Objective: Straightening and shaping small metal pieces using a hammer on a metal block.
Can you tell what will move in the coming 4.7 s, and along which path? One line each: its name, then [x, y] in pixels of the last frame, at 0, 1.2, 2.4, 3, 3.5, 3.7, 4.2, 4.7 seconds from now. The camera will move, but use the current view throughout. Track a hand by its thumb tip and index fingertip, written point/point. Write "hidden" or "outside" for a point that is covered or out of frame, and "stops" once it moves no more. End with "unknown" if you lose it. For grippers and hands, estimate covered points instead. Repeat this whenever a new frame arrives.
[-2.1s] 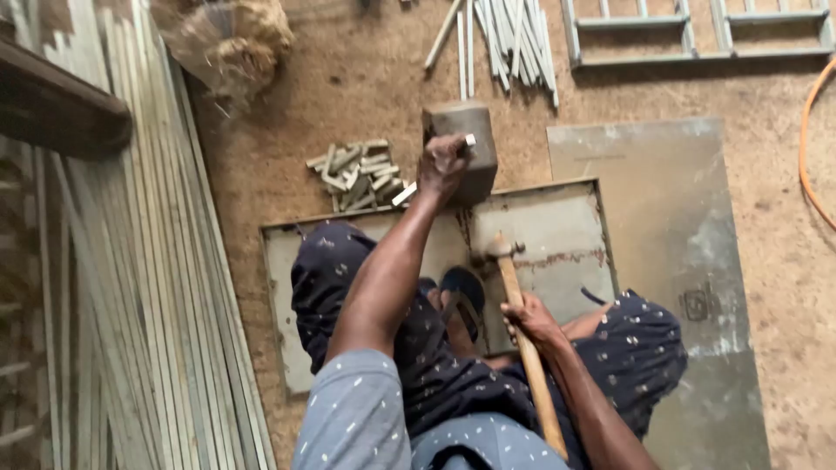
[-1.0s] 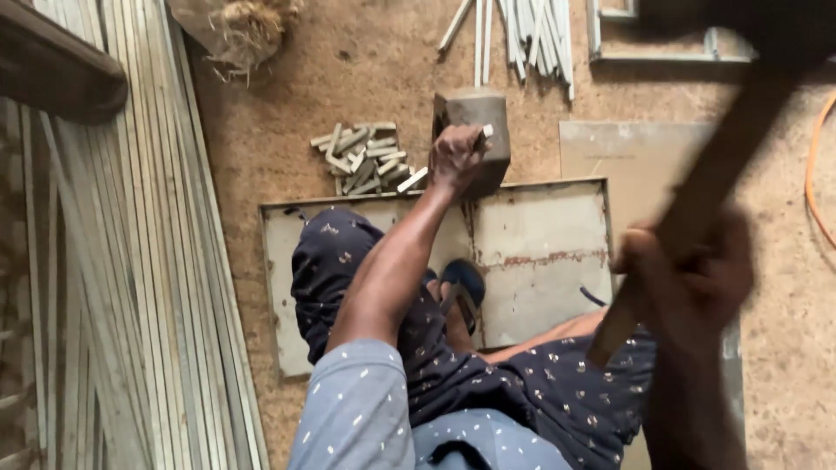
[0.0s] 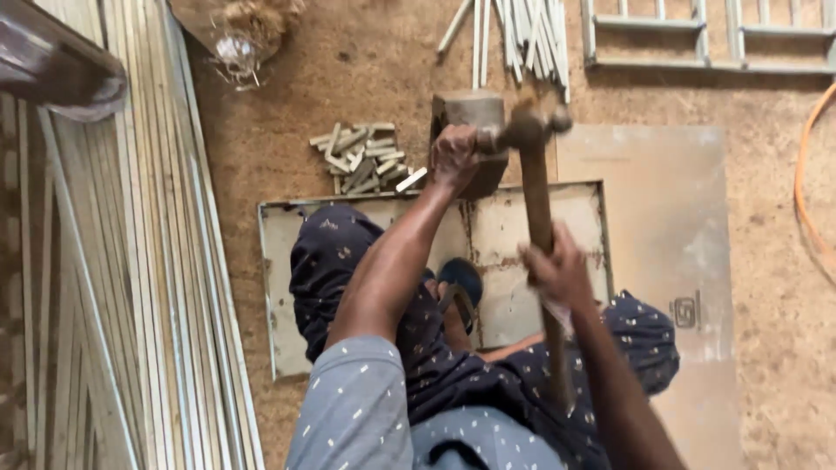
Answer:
ball-peen hammer with wooden handle: [541, 242] [533, 259] [611, 208] [539, 251] [602, 241] [750, 187] [569, 231] [586, 178]
left hand: [481, 138]/[478, 140] [463, 153]/[463, 139] [469, 142]/[465, 137] [464, 149]/[460, 141] [466, 146]/[457, 138] [463, 150]/[457, 146] [468, 145]/[460, 145] [460, 136]/[453, 149]
right hand: [520, 244]/[536, 231] [516, 260]/[526, 247] [585, 231]/[598, 214] [523, 255]/[533, 245] [571, 278]/[585, 275] [645, 217]/[682, 201] [546, 247]/[555, 233] [558, 215]/[574, 208]

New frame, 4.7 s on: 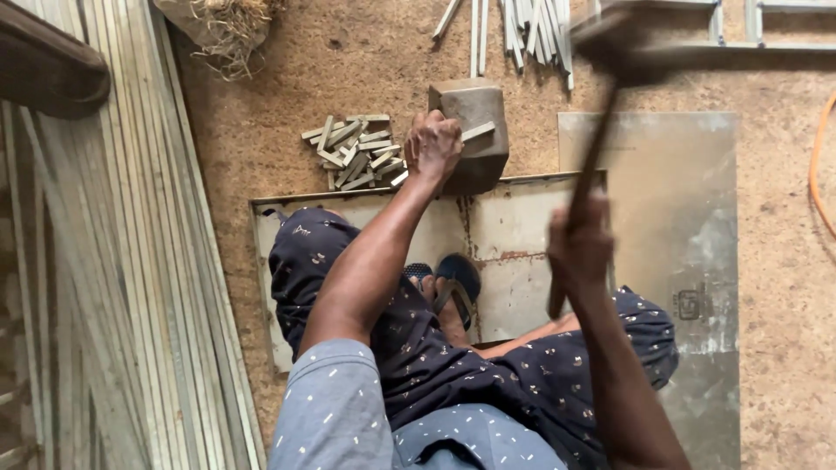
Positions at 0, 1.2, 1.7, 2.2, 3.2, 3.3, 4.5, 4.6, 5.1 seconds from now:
ball-peen hammer with wooden handle: [588, 170] [538, 211] [529, 333] [522, 330] [530, 330] [533, 342] [567, 280] [606, 263] [545, 197]
short square metal piece: [473, 133] [470, 122] [469, 125] [477, 103] [471, 128] [482, 135] [485, 129] [485, 129] [482, 123]
left hand: [456, 123]/[449, 138] [458, 131]/[452, 131] [450, 133]/[445, 128] [473, 95]/[476, 92] [438, 116]/[432, 111] [452, 128]/[454, 124] [465, 131]/[465, 127] [464, 130]/[463, 123] [471, 132]/[469, 125]
right hand: [558, 210]/[574, 201] [533, 226]/[547, 203] [516, 308]/[517, 310] [510, 306]/[514, 306] [515, 306]/[518, 303] [519, 308]/[521, 303] [542, 296]/[552, 283] [568, 293]/[584, 275] [534, 222]/[555, 191]

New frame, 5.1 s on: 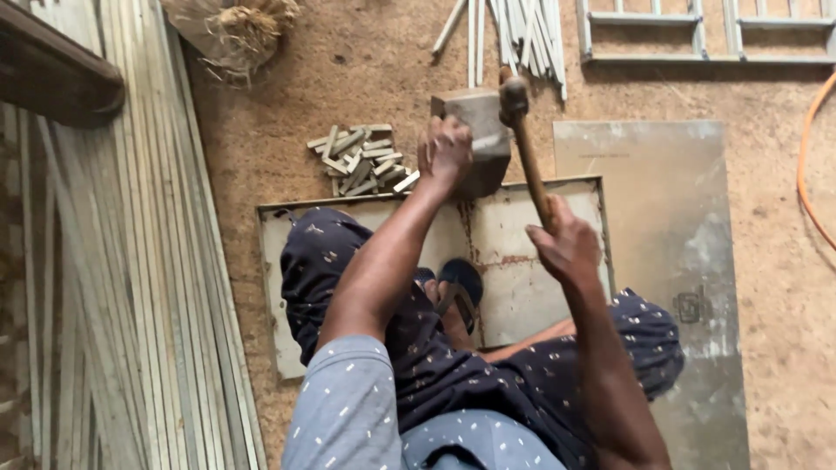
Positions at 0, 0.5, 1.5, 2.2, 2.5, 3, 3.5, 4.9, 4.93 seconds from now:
ball-peen hammer with wooden handle: [539, 202] [550, 197] [527, 338] [526, 339] [525, 339] [524, 337] [523, 336] [529, 277] [532, 274]
left hand: [469, 145]/[466, 137] [460, 143]/[457, 144] [484, 148]/[478, 141] [474, 135]/[477, 131] [473, 133]/[477, 133] [475, 127]/[480, 131] [479, 129]/[481, 132] [467, 139]/[463, 125] [469, 142]/[463, 126]
right hand: [530, 227]/[549, 196] [540, 218]/[550, 202] [513, 310]/[516, 313] [512, 309]/[515, 312] [512, 308]/[515, 311] [513, 305]/[515, 309] [513, 303]/[513, 307] [508, 302]/[515, 286] [512, 301]/[519, 284]

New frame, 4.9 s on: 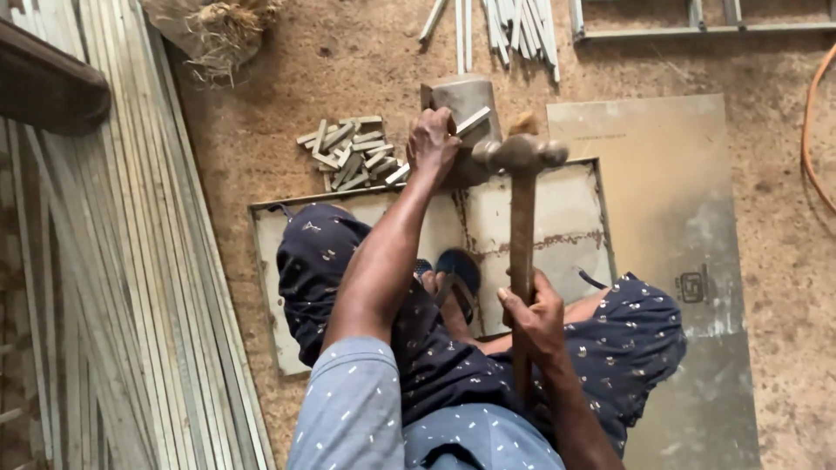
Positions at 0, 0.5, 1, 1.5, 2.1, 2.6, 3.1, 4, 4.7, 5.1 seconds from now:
ball-peen hammer with wooden handle: [521, 264] [709, 139] [552, 258] [523, 306] [542, 286] [557, 288] [572, 341] [557, 328] [498, 320] [499, 351]
short square metal piece: [472, 121] [469, 129] [470, 130] [468, 118] [397, 177] hidden hidden hidden hidden hidden
short square metal piece: hidden hidden hidden hidden hidden hidden hidden [339, 124] [429, 126] [517, 213]
left hand: [454, 130]/[447, 113] [453, 137]/[444, 130] [457, 139]/[449, 129] [444, 118]/[446, 117] [377, 183]/[390, 189] [408, 80]/[406, 75] [379, 169]/[379, 164] [343, 124]/[333, 116] [423, 92]/[427, 82] [530, 218]/[529, 203]
right hand: [501, 291]/[508, 274] [589, 210]/[618, 193] [531, 269]/[540, 265] [511, 287]/[513, 293] [532, 294]/[528, 285] [543, 292]/[540, 283] [553, 292]/[544, 282] [539, 283]/[530, 272] [492, 291]/[509, 278] [494, 318]/[507, 308]

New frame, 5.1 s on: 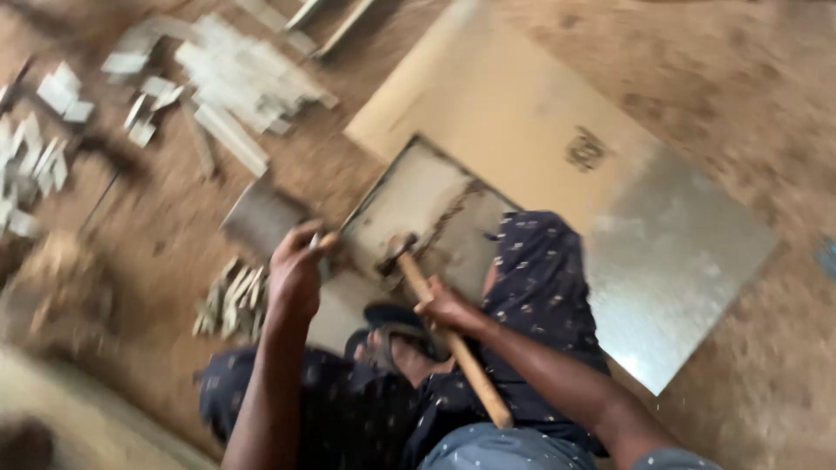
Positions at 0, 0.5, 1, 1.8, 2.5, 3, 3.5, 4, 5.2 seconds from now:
ball-peen hammer with wooden handle: [444, 326] [468, 305] [471, 310] [397, 270] [381, 246] [386, 254] [387, 250] [382, 245] [406, 257]
short square metal piece: [321, 243] [279, 223] [284, 217] [293, 211] [297, 210] [305, 210] [300, 207] [307, 207] [291, 210]
left hand: [332, 238]/[327, 225] [276, 228]/[273, 224] [284, 218]/[271, 213] [303, 208]/[295, 208] [305, 206]/[298, 207] [304, 210]/[299, 207] [303, 207]/[300, 206] [302, 211]/[299, 211] [286, 222]/[279, 218]
right hand: [418, 307]/[427, 288] [437, 294]/[444, 277] [437, 294]/[439, 279] [382, 288]/[381, 257] [368, 257]/[360, 207] [370, 259]/[356, 222] [370, 255]/[365, 223] [377, 255]/[372, 225] [375, 250]/[381, 234]

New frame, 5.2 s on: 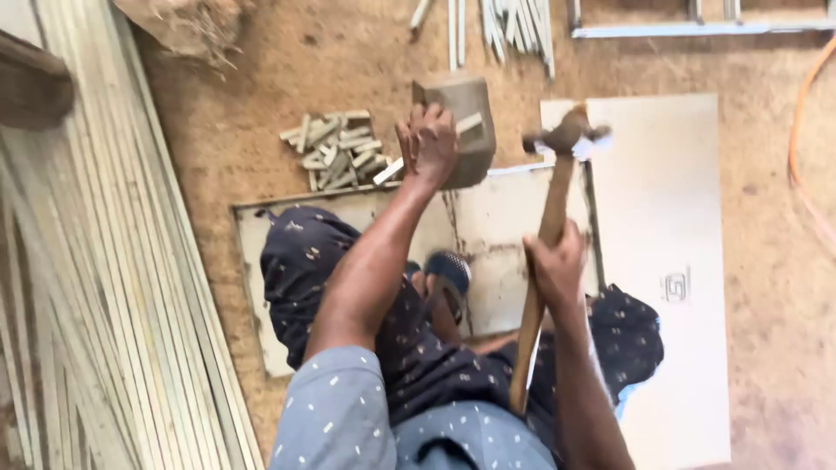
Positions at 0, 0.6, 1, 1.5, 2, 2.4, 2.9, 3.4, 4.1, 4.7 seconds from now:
ball-peen hammer with wooden handle: [543, 261] [781, 203] [534, 242] [616, 155] [546, 282] [791, 233] [544, 286] [523, 344] [521, 345] [531, 349]
short square metal piece: [464, 125] [473, 137] [466, 126] [474, 128] [477, 125] [473, 130] [469, 128] [465, 119] [485, 114] [474, 132]
left hand: [448, 130]/[448, 121] [463, 140]/[458, 136] [460, 131]/[454, 123] [463, 127]/[459, 123] [462, 120]/[462, 118] [463, 137]/[459, 131] [457, 131]/[453, 126] [474, 123]/[468, 115] [477, 115]/[471, 111] [466, 133]/[458, 116]
right hand: [525, 232]/[537, 223] [669, 211]/[734, 185] [515, 231]/[529, 211] [574, 180]/[601, 170] [527, 269]/[538, 264] [693, 239]/[765, 214] [522, 259]/[539, 240] [509, 305]/[513, 306] [508, 305]/[511, 306] [513, 309]/[515, 300]

